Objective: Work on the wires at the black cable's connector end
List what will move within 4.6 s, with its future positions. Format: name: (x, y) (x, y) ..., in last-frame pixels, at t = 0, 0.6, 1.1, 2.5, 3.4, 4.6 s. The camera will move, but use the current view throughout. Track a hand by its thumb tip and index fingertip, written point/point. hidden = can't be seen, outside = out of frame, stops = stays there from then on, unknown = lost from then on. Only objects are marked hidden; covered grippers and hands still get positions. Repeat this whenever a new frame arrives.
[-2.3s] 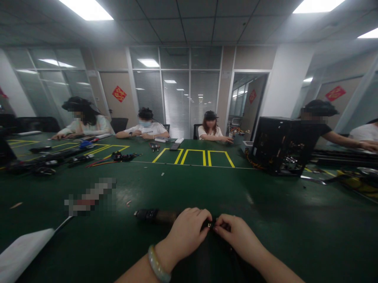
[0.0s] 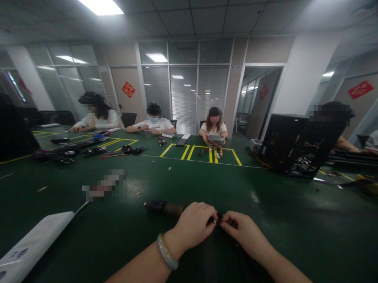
black cable with thick cylindrical connector: (181, 211) (181, 210) (180, 212) outside outside outside
left hand: (215, 223)/(217, 220) (216, 223)/(219, 221) (218, 223)/(218, 221) outside outside outside
right hand: (223, 224)/(222, 228) (222, 222)/(222, 226) (223, 222)/(224, 226) outside outside outside

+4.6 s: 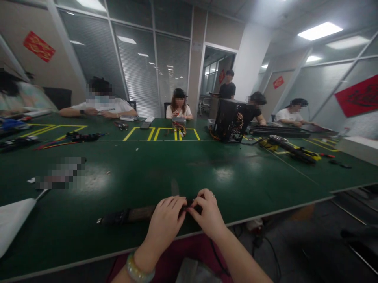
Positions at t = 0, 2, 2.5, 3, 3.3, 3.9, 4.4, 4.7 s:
black cable with thick cylindrical connector: (148, 213) hidden hidden (216, 197) (149, 214) (144, 207) (145, 201) (145, 199)
left hand: (182, 211)/(187, 206) (191, 222)/(193, 208) (191, 221)/(193, 207) (192, 225)/(194, 196) (184, 223)/(186, 202) (174, 209)/(179, 196) (172, 204)/(177, 192) (172, 200)/(175, 189)

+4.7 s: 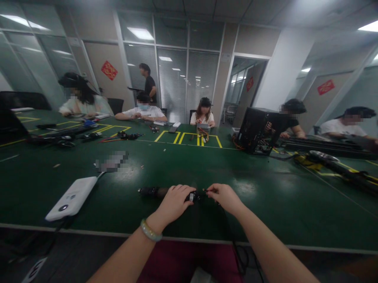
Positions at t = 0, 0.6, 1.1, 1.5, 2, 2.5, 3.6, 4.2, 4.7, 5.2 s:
left hand: (192, 201)/(196, 191) (196, 194)/(197, 189) stops
right hand: (209, 193)/(207, 194) (202, 193)/(204, 195) (201, 189)/(200, 190) (201, 194)/(200, 195) stops

